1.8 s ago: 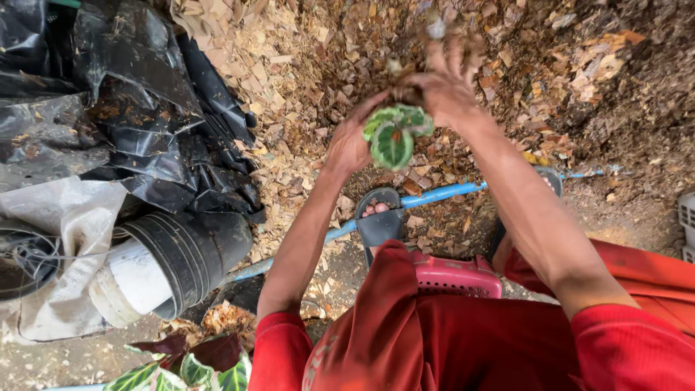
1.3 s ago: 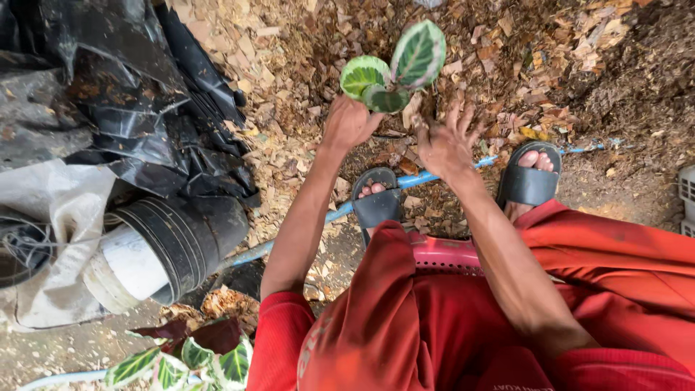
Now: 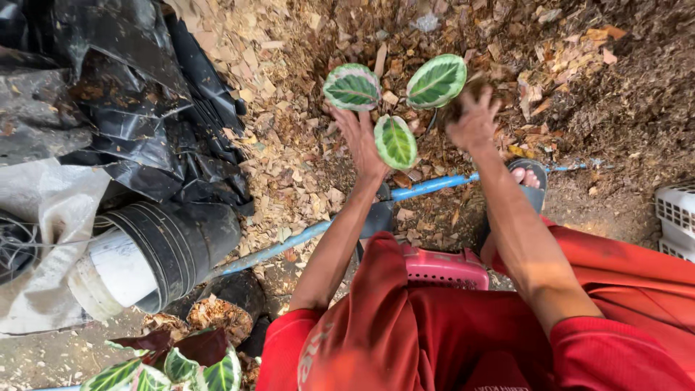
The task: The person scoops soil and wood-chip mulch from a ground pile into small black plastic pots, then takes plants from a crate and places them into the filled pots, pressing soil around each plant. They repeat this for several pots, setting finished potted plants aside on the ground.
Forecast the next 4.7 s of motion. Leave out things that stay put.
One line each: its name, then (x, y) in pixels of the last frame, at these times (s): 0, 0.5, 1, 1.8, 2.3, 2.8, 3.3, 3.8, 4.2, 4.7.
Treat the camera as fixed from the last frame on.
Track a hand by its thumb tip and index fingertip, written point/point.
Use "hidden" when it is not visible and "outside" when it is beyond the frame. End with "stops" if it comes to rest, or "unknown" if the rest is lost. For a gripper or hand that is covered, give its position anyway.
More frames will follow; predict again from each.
variegated plant in black plastic pot: (393, 109) (392, 100) (373, 100) (381, 108) (387, 110) (376, 120) stops
left hand: (414, 137)/(356, 95) (412, 96)/(369, 78) (385, 102)/(366, 89) (397, 106)/(367, 85) (358, 121)/(353, 122) (341, 133)/(341, 142) (356, 136)/(319, 115) (343, 123)/(343, 136) (342, 108)/(335, 95) (356, 114)/(348, 97)
right hand: (450, 119)/(470, 81) (446, 148)/(454, 115) (434, 138)/(421, 95) (428, 113)/(419, 99) (437, 112)/(439, 109) (402, 150)/(397, 127) (412, 127)/(457, 86) (420, 116)/(415, 103) (401, 90)/(400, 67) (387, 79)/(385, 47)

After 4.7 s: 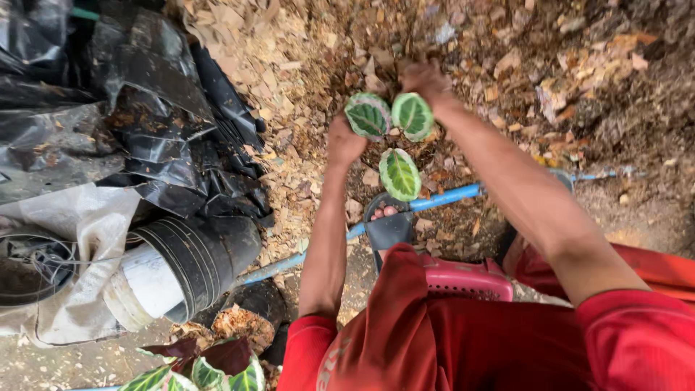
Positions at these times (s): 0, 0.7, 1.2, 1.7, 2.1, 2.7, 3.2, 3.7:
variegated plant in black plastic pot: (395, 133) (397, 145) (590, 103) outside outside hidden hidden hidden
black plastic polybag pot: (150, 65) (150, 65) hidden hidden hidden hidden (198, 73) (216, 65)
left hand: (374, 131)/(366, 115) (370, 169)/(364, 169) (486, 133)/(468, 149) outside outside (680, 271)/(659, 235) (251, 152)/(242, 140) (123, 55)/(105, 44)
right hand: (404, 95)/(402, 64) (433, 139)/(433, 128) (689, 145)/(668, 113) outside outside outside (642, 179)/(629, 145) (593, 96)/(585, 70)

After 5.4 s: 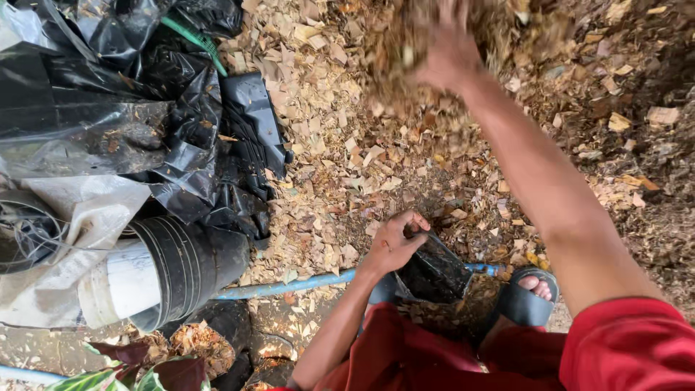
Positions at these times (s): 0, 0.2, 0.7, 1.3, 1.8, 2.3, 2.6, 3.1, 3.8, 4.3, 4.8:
black plastic polybag pot: (432, 269) (428, 274) (419, 310) (425, 327) (446, 305) (447, 211) (458, 233) (455, 255) (447, 245) (439, 241) (426, 243)
left hand: (424, 236)/(423, 227) (416, 240)/(415, 230) (442, 286)/(444, 276) (443, 301)/(440, 287) (451, 270)/(442, 260) (419, 208)/(412, 207) (423, 222)/(417, 220) (428, 230)/(423, 227) (417, 224)/(413, 219) (407, 220)/(403, 215) (398, 220)/(393, 215)
right hand: (410, 83)/(416, 11) (460, 144)/(470, 109) (368, 208)/(347, 183) (429, 251)/(406, 233) (486, 149)/(489, 133) outside (664, 165)/outside outside (541, 115)/(552, 74) (525, 85)/(538, 32) (514, 87)/(528, 25)

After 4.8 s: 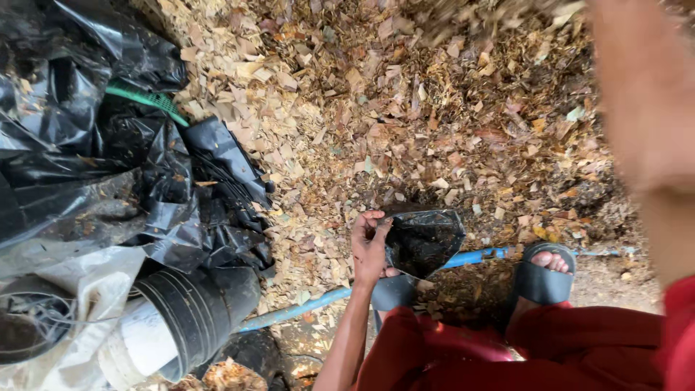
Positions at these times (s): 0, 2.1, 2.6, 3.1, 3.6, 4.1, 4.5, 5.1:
black plastic polybag pot: (421, 241) (419, 238) (375, 281) (386, 266) (412, 221) (434, 197) (437, 210) (432, 208)
left hand: (388, 223)/(382, 219) (378, 228)/(373, 224) (342, 262)/(335, 254) (359, 252)/(352, 242) (376, 222)/(369, 216) (395, 200)/(384, 188) (392, 211)/(417, 185) (397, 213)/(408, 179)
right hand: (474, 64)/outside (442, 121)/(440, 57) (421, 233)/(391, 222) (382, 182)/(343, 191) (433, 165)/(414, 152) (495, 114)/(514, 43) unknown

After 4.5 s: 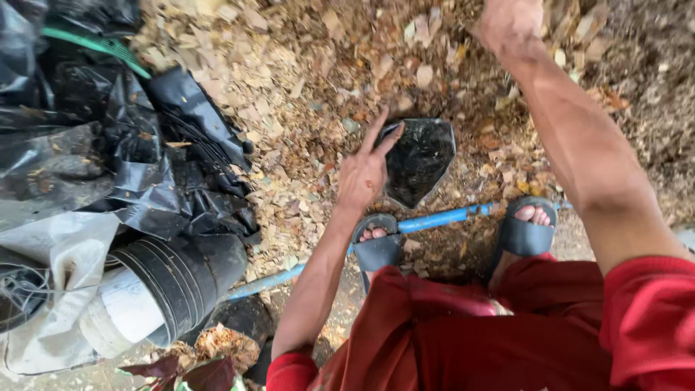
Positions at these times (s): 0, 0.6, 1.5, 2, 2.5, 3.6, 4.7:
left hand: (371, 158)/(395, 128) (376, 161)/(386, 123) (384, 187)/(366, 147) (379, 195)/(370, 171) (380, 238)/(372, 202) outside unknown

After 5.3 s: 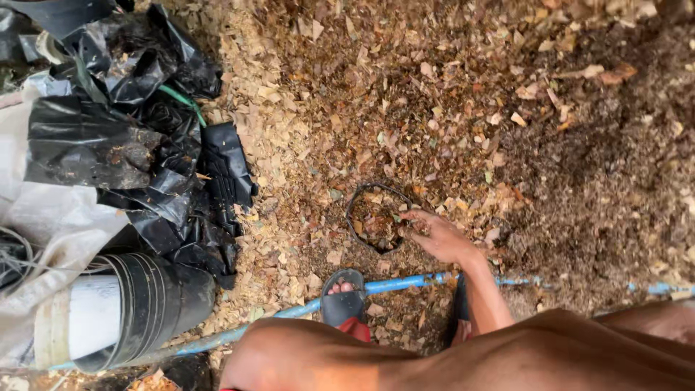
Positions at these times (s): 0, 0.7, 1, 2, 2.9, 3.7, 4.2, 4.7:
right hand: (406, 235)/(400, 215) (407, 235)/(402, 218) (405, 235)/(408, 213) (420, 208)/(430, 208) (383, 233)/(368, 216) (364, 241)/(351, 236) (387, 247)/(383, 248) (379, 225)/(362, 217)

